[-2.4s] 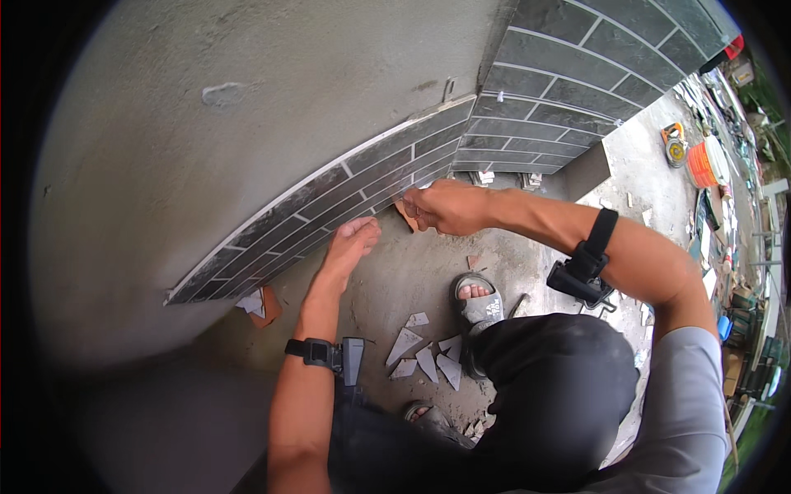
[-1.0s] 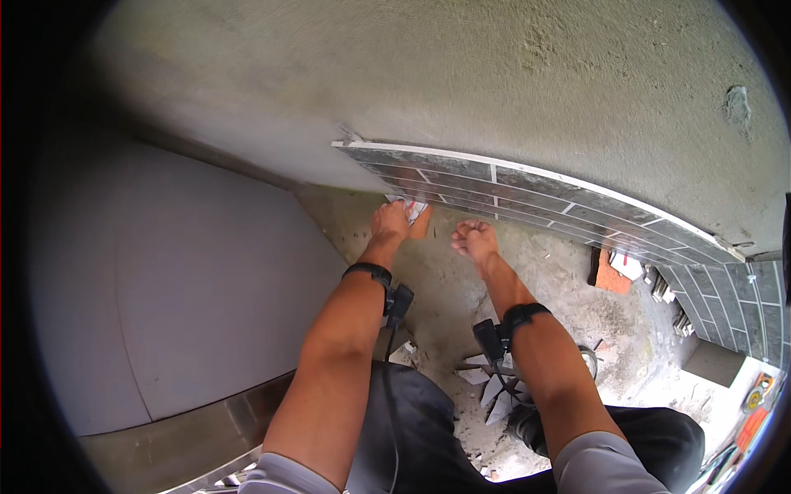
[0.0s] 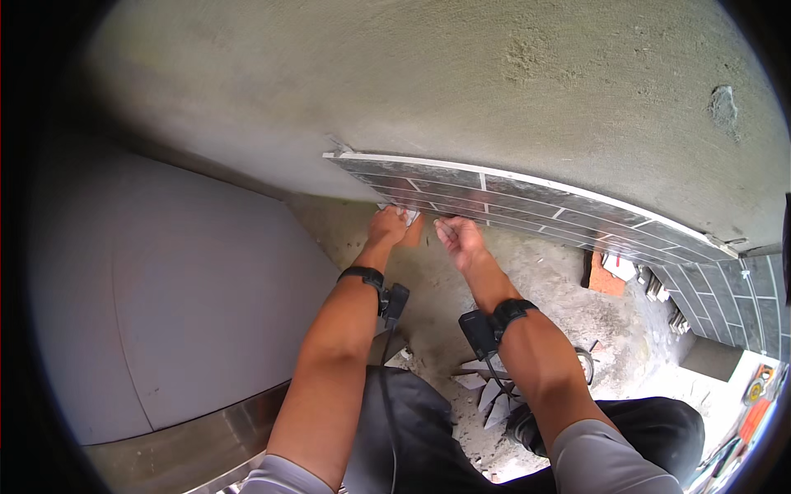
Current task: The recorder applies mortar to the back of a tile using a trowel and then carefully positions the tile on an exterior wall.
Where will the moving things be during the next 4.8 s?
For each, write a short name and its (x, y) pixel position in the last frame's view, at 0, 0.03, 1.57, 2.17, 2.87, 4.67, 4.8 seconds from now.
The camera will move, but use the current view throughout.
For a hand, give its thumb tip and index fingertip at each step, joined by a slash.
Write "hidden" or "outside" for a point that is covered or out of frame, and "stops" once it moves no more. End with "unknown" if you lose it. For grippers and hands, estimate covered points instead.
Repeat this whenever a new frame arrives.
stack of white tile shims: (407, 215) (407, 215) (405, 217) (401, 217) (389, 208) (394, 213) (394, 215)
left hand: (405, 212)/(398, 214) (405, 213)/(398, 215) (399, 214)/(400, 214) (395, 206)/(389, 207) (386, 197)/(385, 198) stops
right hand: (448, 219)/(446, 214) (448, 219)/(446, 214) (443, 224)/(445, 218) (480, 218)/(477, 220) (518, 215)/(517, 219) (559, 211)/(545, 232) (559, 212)/(545, 232)

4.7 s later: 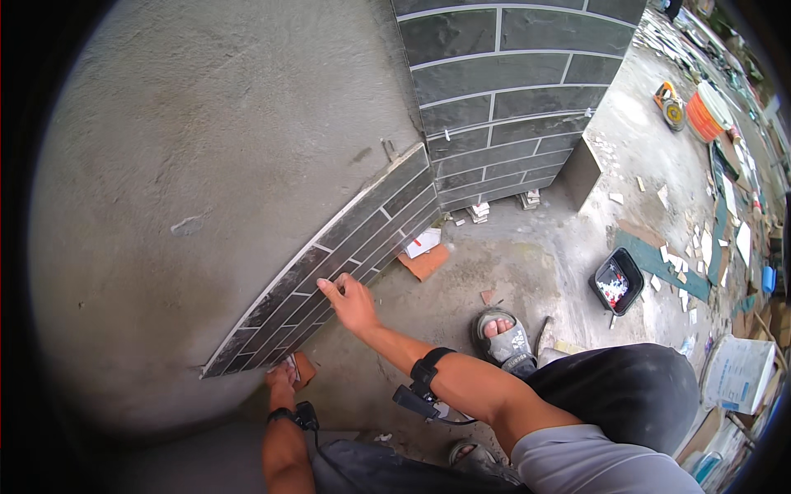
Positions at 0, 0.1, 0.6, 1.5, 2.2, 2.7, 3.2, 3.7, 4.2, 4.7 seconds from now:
stack of white tile shims: (290, 367) (291, 368) (290, 367) (290, 369) (290, 371) (299, 357) stops
right hand: (321, 282)/(339, 295) (321, 282)/(339, 296) (333, 282)/(346, 296) (345, 288)/(349, 301) (344, 291)/(349, 301) (308, 331)/(317, 328) (307, 332)/(310, 331) (310, 332)/(312, 331) stops

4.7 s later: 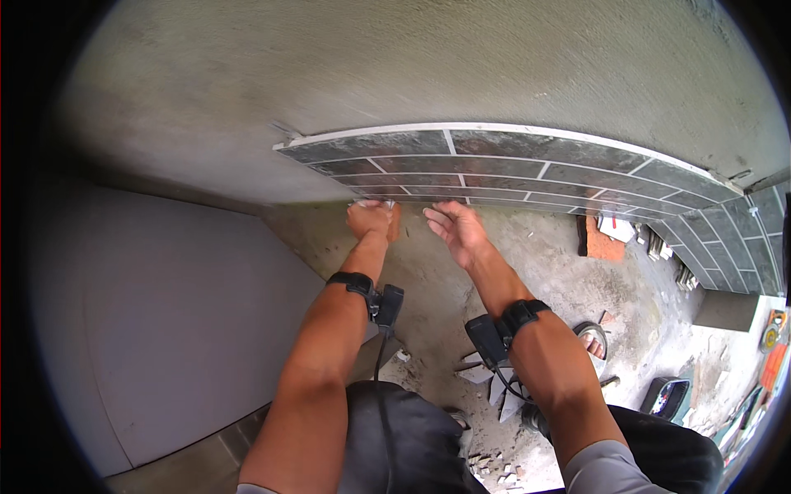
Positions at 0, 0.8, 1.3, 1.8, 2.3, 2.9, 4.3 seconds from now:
small white tile shard: hidden hidden (479, 253) (396, 214) (374, 213) stops
stack of white tile shims: (381, 204) (369, 202) (364, 205) (364, 205) (364, 205) hidden hidden
left hand: (381, 203)/(379, 204) (378, 208)/(370, 217) (469, 232)/(462, 242) (394, 212)/(393, 214) (373, 220)/(366, 214) (372, 223)/(364, 207) (373, 214)/(366, 207)
right hand: (441, 201)/(438, 200) (523, 331)/(521, 329) (491, 246)/(487, 251) (431, 218)/(434, 221) (389, 213)/(393, 206) (389, 210)/(395, 203) (403, 198)/(405, 197)

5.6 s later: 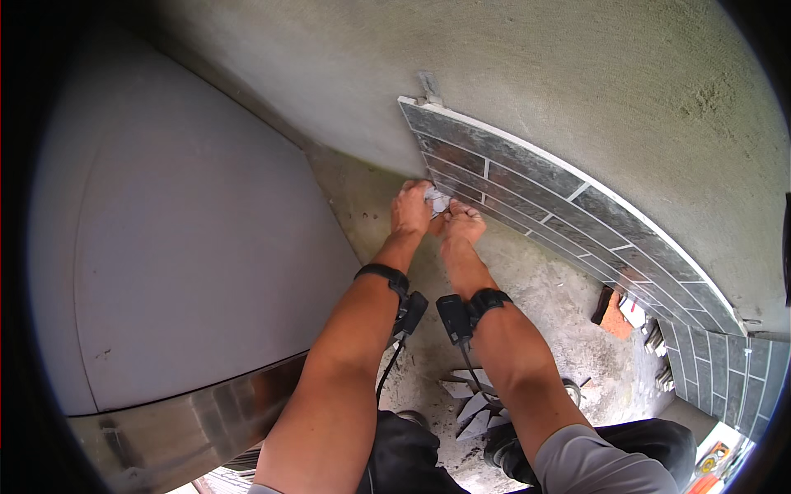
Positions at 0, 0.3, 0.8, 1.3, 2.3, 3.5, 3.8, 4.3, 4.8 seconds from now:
right hand: (452, 199)/(453, 204) (457, 204)/(459, 206) (463, 206)/(467, 204) (463, 208)/(465, 204) (462, 209)/(463, 204) (467, 215)/(466, 222) (483, 215)/(484, 217) stops

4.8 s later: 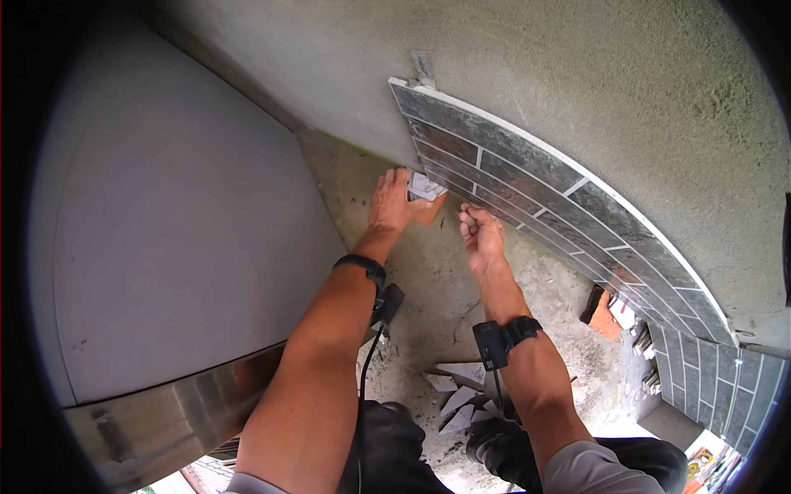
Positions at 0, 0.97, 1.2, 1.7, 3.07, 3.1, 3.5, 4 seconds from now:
left hand: (428, 204)/(410, 178) (425, 187)/(418, 179) (424, 191)/(417, 180) (420, 180)/(404, 173) (578, 249)/(554, 252) (578, 248)/(554, 251) (581, 253)/(561, 260) unknown
right hand: (472, 208)/(473, 206) (472, 209)/(472, 206) (473, 214)/(466, 225) (519, 284)/(527, 285) (601, 352)/(604, 343) (605, 345)/(607, 336) (612, 309)/(615, 304) (613, 309)/(618, 305)

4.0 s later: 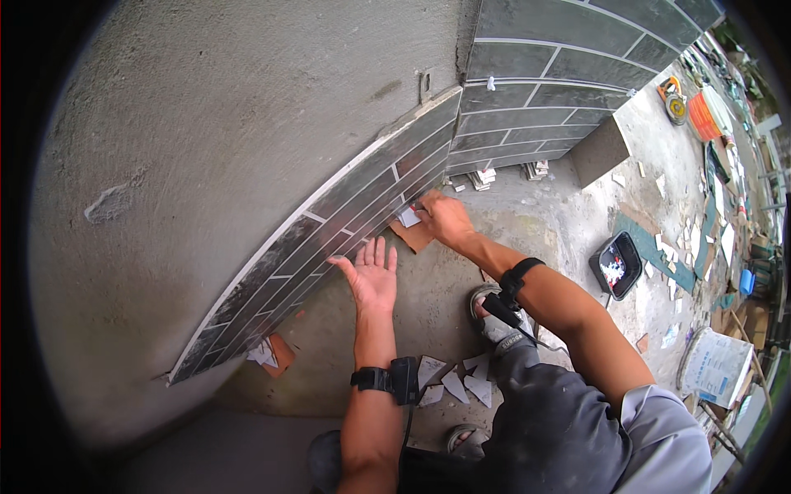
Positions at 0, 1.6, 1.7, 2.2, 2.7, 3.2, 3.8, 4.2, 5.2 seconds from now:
right hand: (420, 214)/(419, 205) (419, 206)/(427, 201) (419, 206)/(427, 202) (428, 211)/(434, 206) (453, 250)/(460, 251) (595, 157)/(546, 182) (682, 146)/(675, 137) (679, 151)/(642, 137) (643, 193)/(545, 203)

